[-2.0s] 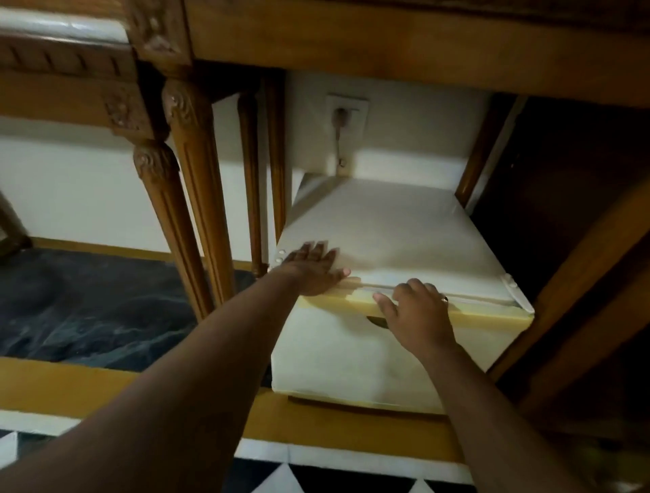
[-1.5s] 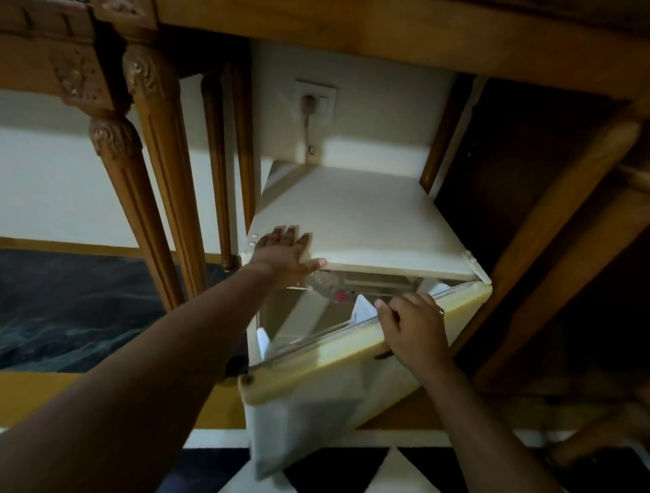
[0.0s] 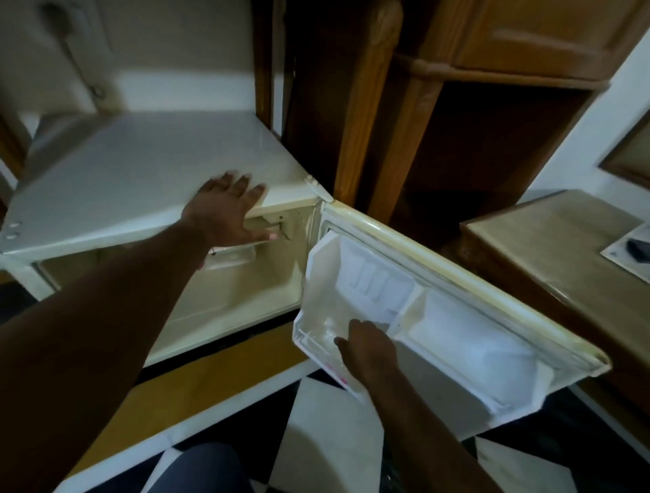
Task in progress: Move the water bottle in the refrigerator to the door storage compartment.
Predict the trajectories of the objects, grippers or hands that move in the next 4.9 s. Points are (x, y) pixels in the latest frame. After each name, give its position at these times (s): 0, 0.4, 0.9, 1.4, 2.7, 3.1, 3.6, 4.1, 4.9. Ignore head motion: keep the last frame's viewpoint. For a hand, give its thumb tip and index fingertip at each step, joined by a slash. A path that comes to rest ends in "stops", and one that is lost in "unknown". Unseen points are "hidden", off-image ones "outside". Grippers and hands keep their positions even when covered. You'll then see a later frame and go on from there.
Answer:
clear water bottle with pink cap: (337, 351) (347, 357) (340, 335) (320, 311) stops
clear water bottle with pink cap: hidden hidden hidden hidden (169, 250) (204, 274) (341, 314) (335, 331) (335, 331)
left hand: (277, 233)/(262, 180) (278, 236)/(260, 179) (280, 236)/(261, 177) (279, 235)/(260, 178) (205, 199)/(185, 171) stops
right hand: (338, 333)/(354, 328) (339, 349)/(372, 359) (328, 306)/(356, 309) (318, 292)/(327, 291) (183, 252)/(188, 258) (229, 250)/(230, 248) (346, 287)/(355, 282) (342, 316)/(349, 308) (221, 294)/(232, 287)

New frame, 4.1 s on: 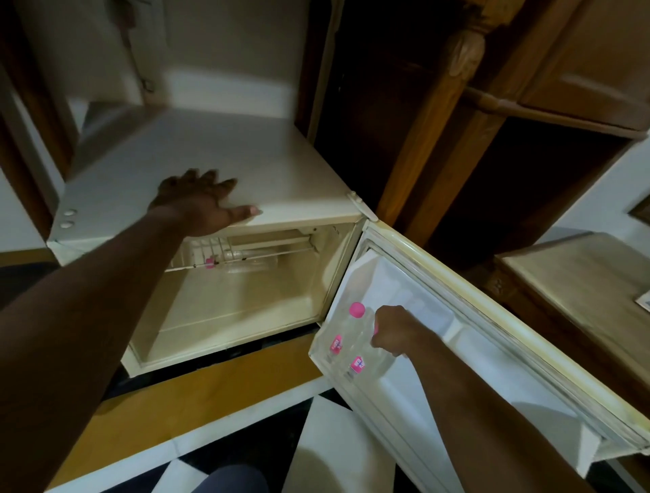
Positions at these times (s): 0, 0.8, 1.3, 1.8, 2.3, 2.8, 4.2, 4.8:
clear water bottle with pink cap: (244, 261) (244, 261) (244, 261) (232, 275) (220, 289) (219, 293) (390, 395) (386, 376)
left hand: (256, 208)/(233, 175) (255, 208)/(233, 174) (251, 208)/(236, 176) (251, 208)/(238, 175) (249, 206)/(235, 175) (250, 207)/(235, 176) (274, 214)/(268, 189) (275, 214)/(270, 187)
right hand: (374, 340)/(380, 332) (250, 304)/(260, 297) (215, 286)/(223, 262) unknown

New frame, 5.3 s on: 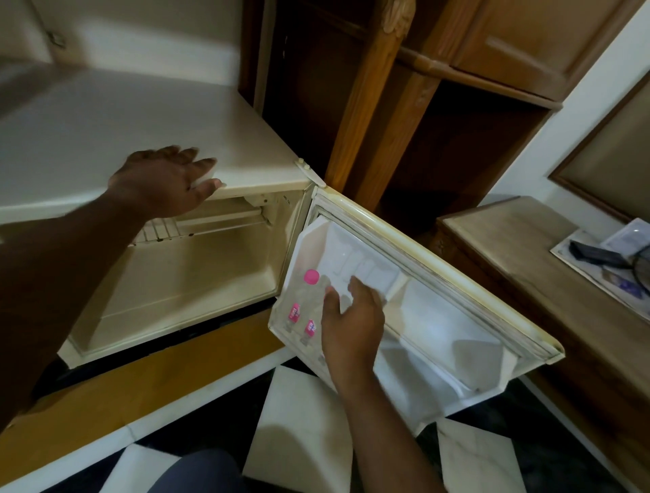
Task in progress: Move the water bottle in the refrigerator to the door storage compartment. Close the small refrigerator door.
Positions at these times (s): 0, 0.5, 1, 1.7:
small white refrigerator door: (406, 320) (399, 331) (308, 322) (217, 226)
left hand: (217, 179)/(211, 154) (217, 178)/(211, 152) (204, 180)/(165, 149) (84, 196)/(64, 179)
right hand: (331, 283)/(349, 271) (369, 263)/(410, 231) (275, 295)/(308, 233) (146, 196)/(167, 179)

